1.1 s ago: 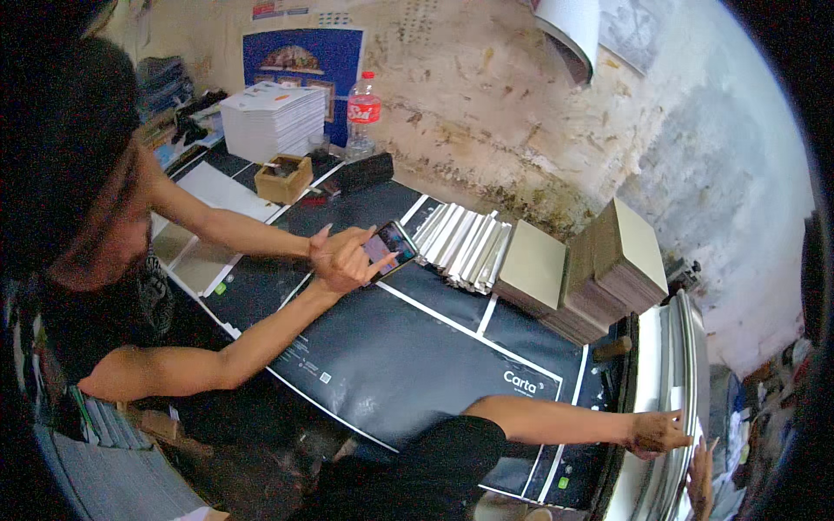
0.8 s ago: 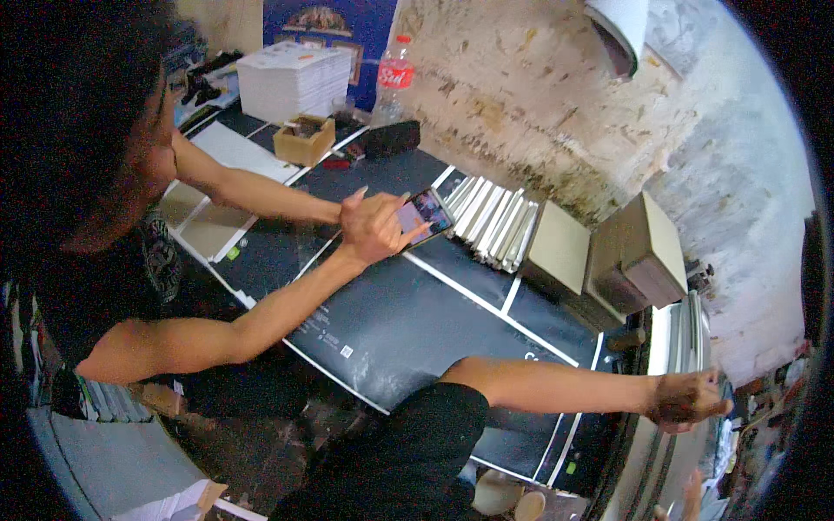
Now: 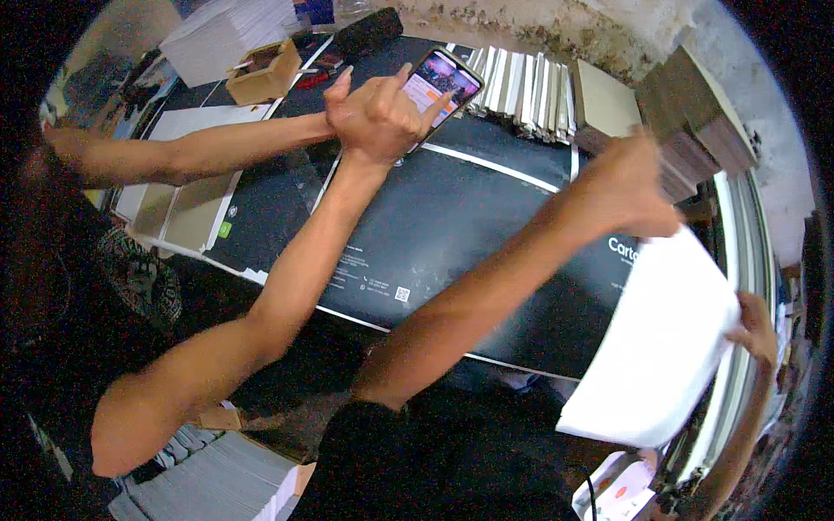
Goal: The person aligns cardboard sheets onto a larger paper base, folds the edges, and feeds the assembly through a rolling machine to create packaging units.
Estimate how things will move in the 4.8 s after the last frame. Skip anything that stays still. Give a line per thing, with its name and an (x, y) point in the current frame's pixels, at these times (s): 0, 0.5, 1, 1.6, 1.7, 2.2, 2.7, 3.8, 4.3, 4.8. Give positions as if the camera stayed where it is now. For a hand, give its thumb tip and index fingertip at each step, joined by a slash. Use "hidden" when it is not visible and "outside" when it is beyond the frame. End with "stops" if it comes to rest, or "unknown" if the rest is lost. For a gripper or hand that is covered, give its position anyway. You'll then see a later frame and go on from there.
white paper sheet with trimmed corners: (655, 341) (561, 289) (554, 283) stops
left hand: (638, 220)/(634, 173) (515, 199)/(511, 170) (505, 187)/(504, 163) (412, 170)/(417, 154) (420, 169)/(424, 151) (584, 332)/(601, 299) (578, 351)/(598, 311) (592, 365)/(616, 334) (596, 365)/(617, 333) (482, 283)/(503, 247)
right hand: (729, 342)/(739, 295) (643, 273)/(645, 240) (643, 252)/(644, 230) (677, 301)/(675, 284) (680, 312)/(680, 299) (695, 400)/(731, 379) (694, 415)/(718, 395) (611, 404)/(644, 366) (600, 411)/(623, 372) (519, 410)/(524, 378)

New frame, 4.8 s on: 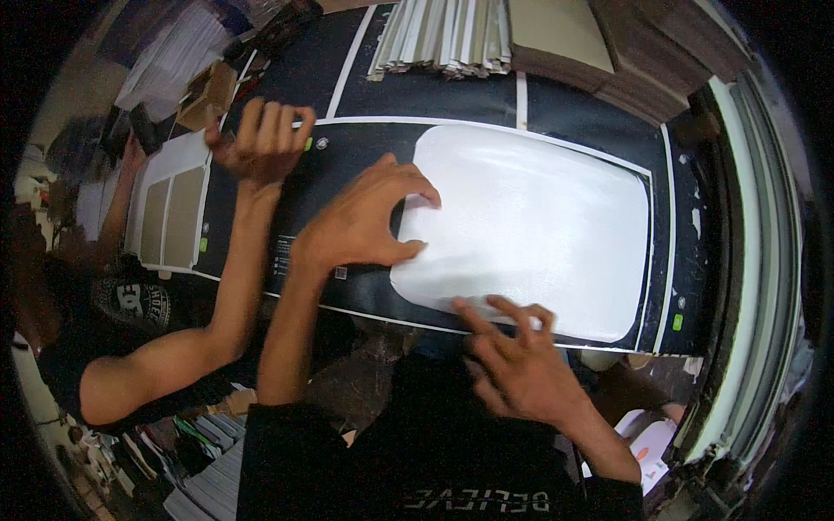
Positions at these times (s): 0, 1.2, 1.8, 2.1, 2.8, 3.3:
white paper sheet with trimmed corners: (524, 234) (523, 232) (536, 235) (534, 237) (540, 233) (538, 222)
left hand: (422, 247)/(438, 205) (404, 257)/(422, 199) (466, 244)/(492, 189) (560, 256)/(602, 200) (555, 256)/(601, 200) (555, 297)/(588, 276)
right hand: (480, 378)/(481, 344) (445, 193)/(435, 144) (601, 245)/(619, 180) (633, 254)/(646, 209) (636, 233)/(652, 198) (573, 84)/(574, 22)

